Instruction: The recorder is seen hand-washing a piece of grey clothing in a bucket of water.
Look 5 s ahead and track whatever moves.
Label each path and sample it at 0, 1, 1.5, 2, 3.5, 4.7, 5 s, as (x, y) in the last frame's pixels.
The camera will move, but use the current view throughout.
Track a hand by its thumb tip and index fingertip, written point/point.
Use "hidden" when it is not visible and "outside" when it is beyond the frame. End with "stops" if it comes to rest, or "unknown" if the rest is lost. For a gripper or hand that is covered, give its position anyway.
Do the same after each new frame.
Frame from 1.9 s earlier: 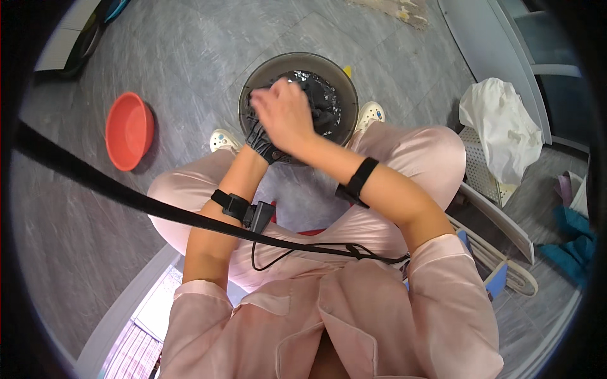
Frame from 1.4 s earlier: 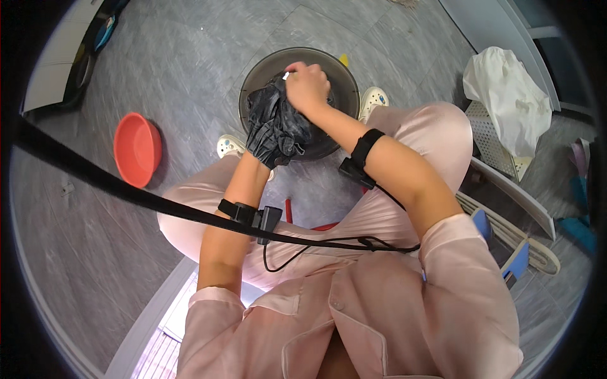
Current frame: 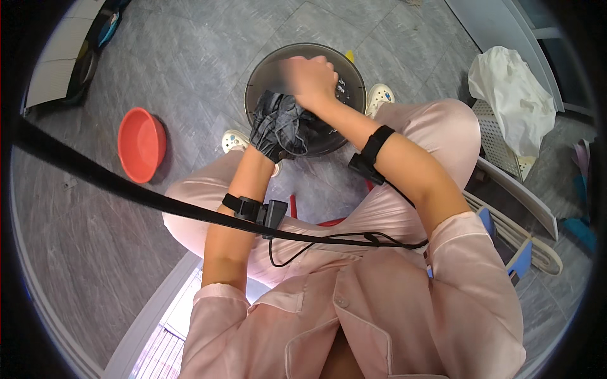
dark grey denim garment: (280, 121) (275, 124) (268, 138) (279, 127) hidden (252, 109) (266, 101)
yellow soap bar: hidden hidden hidden hidden hidden (285, 132) (299, 96)
left hand: (304, 105)/(307, 94) (297, 113)/(298, 97) (295, 117)/(291, 96) (301, 114)/(299, 92) unknown
right hand: (277, 76)/(280, 72) (276, 85)/(276, 80) (260, 106)/(260, 103) (269, 90)/(268, 89) (260, 115)/(272, 121) (270, 163)/(281, 149) (290, 116)/(287, 109)

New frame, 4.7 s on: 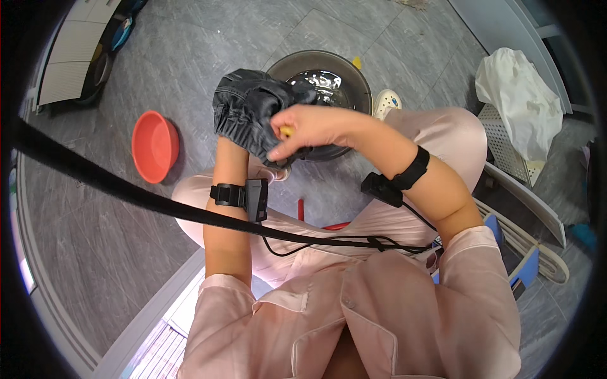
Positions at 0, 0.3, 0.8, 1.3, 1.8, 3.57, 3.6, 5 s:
dark grey denim garment: (254, 109) (269, 102) (287, 93) (276, 119) (260, 130) (281, 119) (273, 124) (272, 121)
yellow soap bar: (285, 131) (301, 97) hidden hidden hidden hidden hidden (292, 96)
right hand: (269, 160)/(282, 147) (291, 116)/(290, 110) (237, 122)/(237, 101) (271, 70)/(276, 62) (261, 91)/(266, 81) (270, 70)/(274, 68) (265, 79)/(266, 73) (284, 118)/(293, 106)

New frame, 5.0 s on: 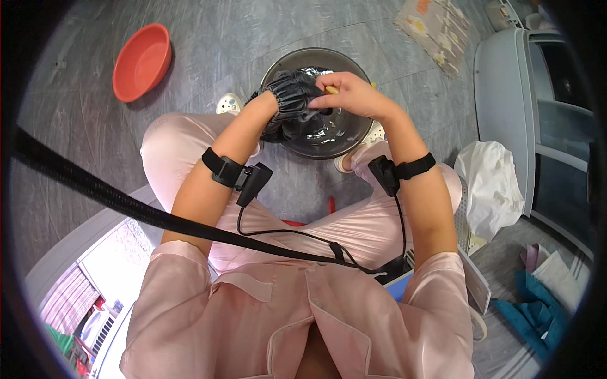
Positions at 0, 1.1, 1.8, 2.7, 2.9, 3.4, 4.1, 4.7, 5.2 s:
dark grey denim garment: (292, 100) (297, 81) hidden hidden hidden hidden (305, 77) (306, 94) (309, 102)
yellow soap bar: (332, 90) (349, 55) hidden hidden hidden hidden hidden hidden hidden
left hand: (312, 110)/(316, 97) (324, 88)/(329, 65) unknown
right hand: (312, 105)/(326, 99) (325, 44)/(340, 35) (280, 70)/(276, 62) (293, 62)/(293, 58) (316, 53)/(318, 47) (290, 60)/(291, 51) (354, 45)/(337, 63) (326, 43)/(329, 48) (334, 55)/(346, 49)

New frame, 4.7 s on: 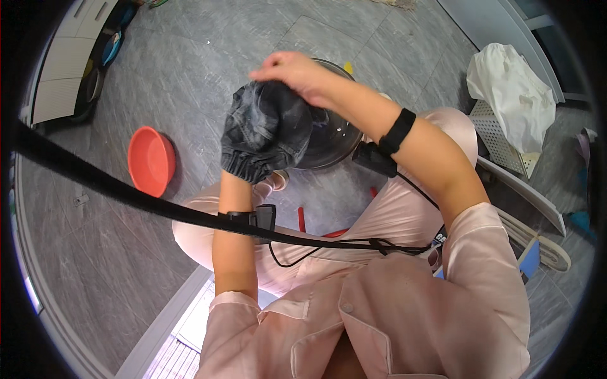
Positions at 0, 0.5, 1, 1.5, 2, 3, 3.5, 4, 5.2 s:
dark grey denim garment: (267, 127) (283, 127) (265, 147) (293, 100) (281, 128) (278, 144) (283, 134) (281, 115) (265, 112)
left hand: (283, 130)/(268, 94) (308, 127)/(296, 97) (298, 119)/(288, 96) (300, 116)/(290, 94) (302, 111)/(299, 88) (286, 115)/(285, 96) (289, 110)/(294, 93) (250, 130)/(251, 122) (272, 97)/(272, 82)
right hand: (249, 77)/(259, 77) (271, 76)/(278, 63) (247, 115)/(246, 107) (244, 139)/(237, 131) (277, 77)/(278, 70) (247, 124)/(237, 121) (258, 103)/(258, 105) (238, 139)/(241, 136) (289, 46)/(289, 53)

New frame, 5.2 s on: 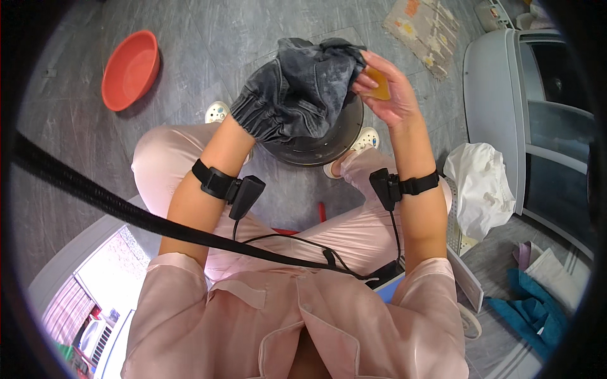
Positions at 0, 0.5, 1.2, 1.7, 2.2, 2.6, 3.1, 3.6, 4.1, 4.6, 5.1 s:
dark grey denim garment: (299, 90) (298, 79) (300, 100) (286, 77) (288, 70) (308, 54) (292, 105) (278, 123) (301, 97) (312, 96) hidden
yellow soap bar: (377, 83) (374, 61) (327, 109) (306, 133) (363, 91) (303, 88) hidden hidden hidden hidden hidden
left hand: (314, 81)/(320, 68) (317, 81)/(323, 66) (319, 85)/(320, 67) (299, 80)/(291, 48) (284, 66)/(269, 56) (320, 81)/(316, 67) (306, 98)/(314, 86) (303, 87)/(317, 80) (295, 91)/(307, 81) (294, 93)/(305, 83) unknown
right hand: (366, 53)/(361, 58) (348, 46)/(356, 39) (341, 38)/(342, 36) (312, 95)/(296, 111) (352, 61)/(355, 65) (274, 99)/(268, 62) (336, 50)/(340, 49) (306, 71)/(308, 71) (264, 99)/(267, 101) (268, 101)/(266, 95) (274, 100)/(275, 95)

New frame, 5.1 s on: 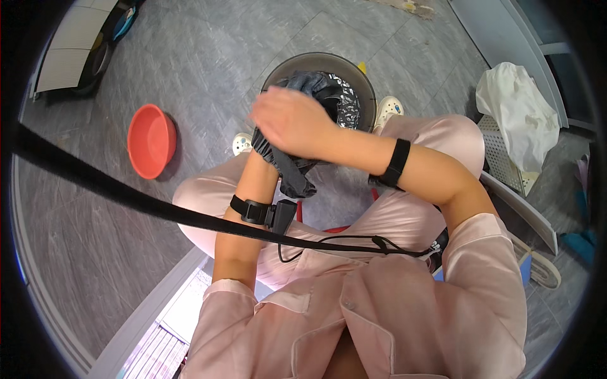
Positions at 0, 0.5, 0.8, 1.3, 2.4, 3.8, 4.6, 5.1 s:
dark grey denim garment: hidden hidden hidden (291, 134) (295, 97) (294, 88) (273, 129) (279, 141)
yellow soap bar: hidden hidden hidden hidden (350, 54) (375, 59) hidden hidden
right hand: (264, 120)/(263, 114) (284, 83)/(286, 86) (274, 103)/(278, 101) (294, 76)/(293, 76) (327, 34)/(324, 36) (354, 37)/(348, 45) (269, 106)/(266, 91) (271, 102)/(267, 91)

